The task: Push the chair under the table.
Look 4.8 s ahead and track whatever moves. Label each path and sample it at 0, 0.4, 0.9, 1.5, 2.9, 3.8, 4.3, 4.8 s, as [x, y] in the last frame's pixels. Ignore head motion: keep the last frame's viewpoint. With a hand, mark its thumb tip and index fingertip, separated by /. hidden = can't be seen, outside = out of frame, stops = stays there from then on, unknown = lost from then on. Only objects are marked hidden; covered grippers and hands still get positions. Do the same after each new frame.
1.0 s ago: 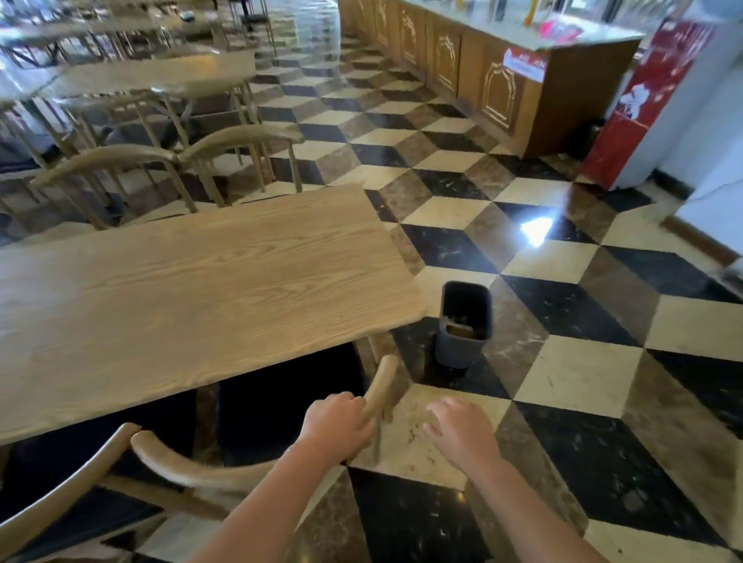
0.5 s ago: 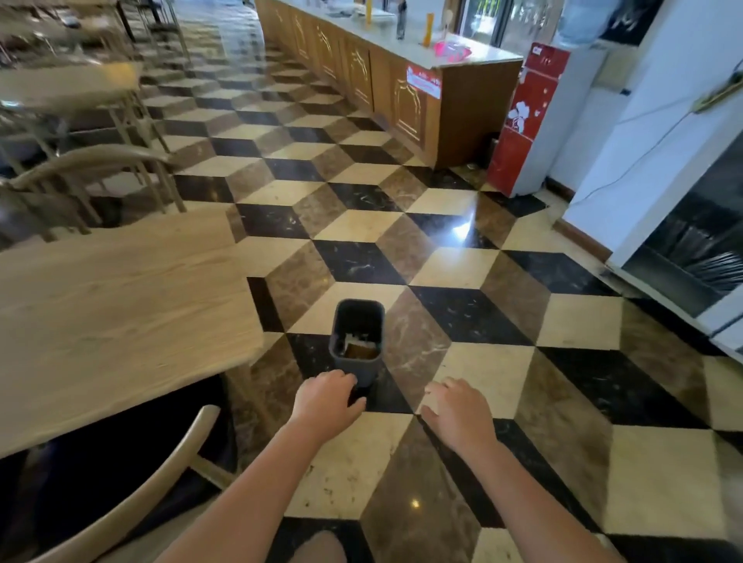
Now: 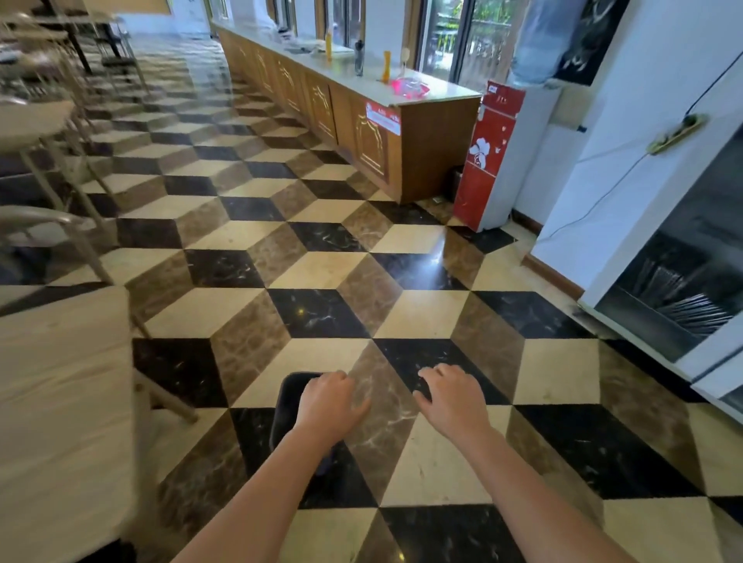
wooden chair with black seat: [41, 267] [41, 267] [41, 267] [41, 267] [41, 267] [41, 267] [23, 285] [23, 297]
left hand: [370, 393]/[357, 390] [392, 293]/[381, 289] [365, 230]/[356, 231] [275, 176]/[265, 177] [84, 132]/[74, 139] outside outside outside/[11, 219]
right hand: [414, 384]/[420, 365] [429, 288]/[433, 281] [388, 223]/[386, 219] [294, 168]/[293, 167] [94, 131]/[89, 132] outside outside outside

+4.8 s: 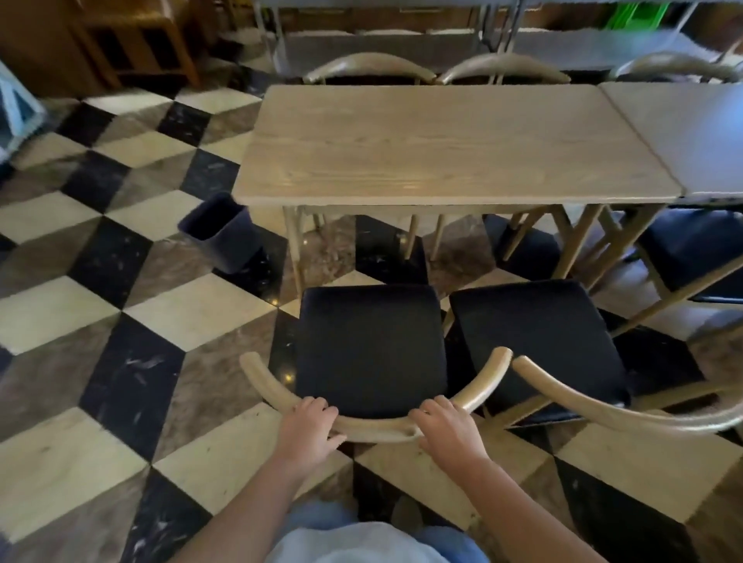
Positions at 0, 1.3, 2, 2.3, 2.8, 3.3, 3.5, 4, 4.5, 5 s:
wooden chair with black seat: [371, 363] [362, 281] [361, 269] [363, 258] [374, 259] stops
wooden chair with black seat: [551, 354] [551, 354] [551, 354] [551, 354] [551, 354] [551, 354] [545, 357] [538, 359] [532, 349] [514, 308]
left hand: [345, 430]/[334, 416] [332, 282]/[322, 271] [336, 257]/[326, 246] [358, 243]/[353, 227] [526, 288]/[511, 275] [667, 398]/[644, 372] [686, 440]/[665, 405] [669, 428]/[652, 408] [647, 396]/[628, 379] [601, 315]/[589, 305]
right hand: [418, 431]/[412, 415] [387, 277]/[384, 269] [391, 248]/[388, 243] [395, 241]/[396, 234] [542, 286]/[536, 274] [696, 399]/[684, 379] [729, 440]/[709, 412] [731, 423]/[712, 410] [706, 399]/[692, 387] [648, 323]/[635, 311]

